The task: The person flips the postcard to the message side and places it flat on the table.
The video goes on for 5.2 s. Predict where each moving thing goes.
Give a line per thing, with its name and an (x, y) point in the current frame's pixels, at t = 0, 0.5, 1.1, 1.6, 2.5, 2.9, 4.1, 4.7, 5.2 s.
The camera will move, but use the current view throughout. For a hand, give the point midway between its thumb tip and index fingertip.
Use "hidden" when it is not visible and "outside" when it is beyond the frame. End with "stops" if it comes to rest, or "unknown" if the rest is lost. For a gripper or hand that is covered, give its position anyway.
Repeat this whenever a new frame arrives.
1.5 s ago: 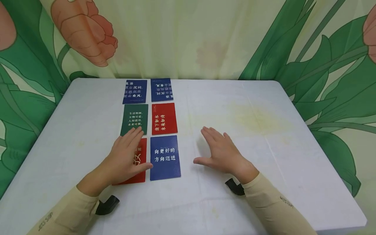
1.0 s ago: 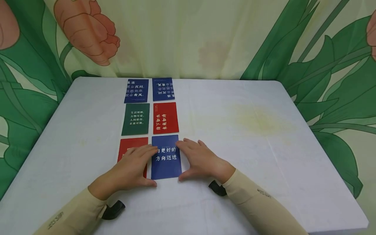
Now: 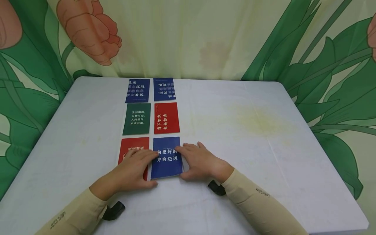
blue postcard with two lines of text: (167, 157) (167, 161) (168, 164) (167, 156) (166, 145) (166, 146) (167, 158) stops
left hand: (159, 170) (156, 167) (157, 166) (155, 156) (153, 147) (155, 150) (156, 161) (157, 162) (157, 158)
right hand: (179, 162) (182, 167) (184, 166) (184, 156) (182, 143) (181, 145) (180, 155) (178, 154) (177, 152)

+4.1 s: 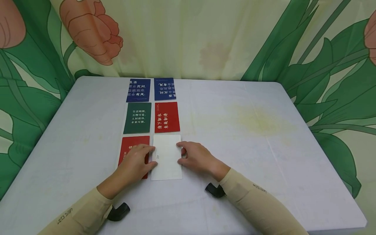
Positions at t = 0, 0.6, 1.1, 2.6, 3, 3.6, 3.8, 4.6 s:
left hand: (156, 159) (157, 160) (158, 157) (161, 124) (159, 123) (156, 123) (156, 121) (151, 108)
right hand: (180, 153) (178, 153) (178, 150) (175, 123) (179, 121) (179, 118) (179, 116) (181, 105)

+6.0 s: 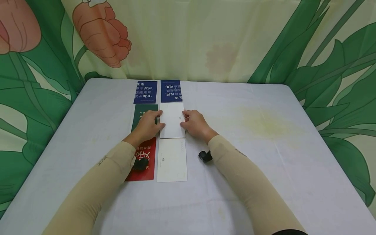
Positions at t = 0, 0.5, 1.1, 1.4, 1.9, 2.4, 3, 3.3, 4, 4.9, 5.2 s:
left hand: (165, 118) (164, 119) (164, 121) (165, 122) (165, 115) (166, 100) (165, 98) (167, 98) (167, 100) (163, 97) (163, 96)
right hand: (183, 117) (183, 119) (183, 120) (183, 119) (181, 115) (181, 100) (180, 95) (179, 97) (178, 99) (176, 96) (179, 93)

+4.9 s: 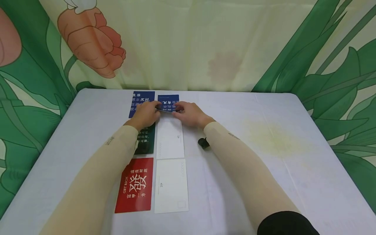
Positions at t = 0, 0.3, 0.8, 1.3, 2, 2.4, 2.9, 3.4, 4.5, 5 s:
left hand: (161, 108) (161, 108) (161, 103) (156, 95) (160, 99) (162, 100) (163, 104) (163, 107) (164, 104) (149, 120)
right hand: (175, 108) (179, 104) (182, 98) (183, 93) (179, 97) (179, 99) (180, 103) (179, 108) (178, 105) (172, 117)

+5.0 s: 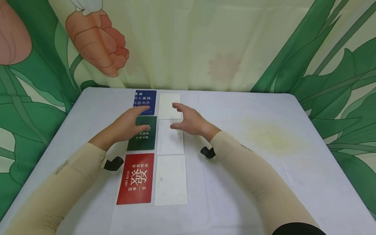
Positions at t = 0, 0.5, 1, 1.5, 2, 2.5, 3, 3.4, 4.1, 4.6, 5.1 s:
red GET RICH postcard: (136, 178) (136, 178) (136, 178) (137, 178) (135, 179) (134, 175) (131, 170) (128, 159) (131, 162) (134, 166) (135, 166)
left hand: (151, 118) (134, 157) (133, 183) (133, 190) (132, 192) (129, 187) (121, 172) (114, 159) (119, 163) (122, 166) (123, 168)
right hand: (173, 114) (158, 150) (149, 183) (147, 189) (148, 192) (148, 178) (146, 174) (147, 160) stops

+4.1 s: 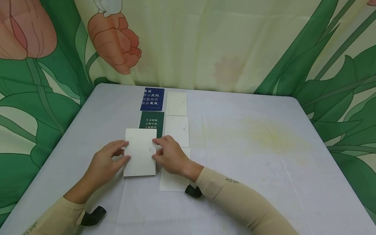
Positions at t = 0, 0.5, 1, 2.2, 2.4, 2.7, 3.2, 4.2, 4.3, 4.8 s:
red GET RICH postcard: (140, 152) (142, 156) (144, 156) (144, 161) (144, 162) (143, 164) stops
left hand: (130, 152) (132, 156) (132, 157) (138, 162) (137, 163) (138, 165) (138, 166) (136, 154) (135, 147) (142, 129)
right hand: (155, 148) (156, 152) (155, 151) (155, 159) (155, 159) (155, 160) (155, 162) (157, 147) (159, 139) (162, 131)

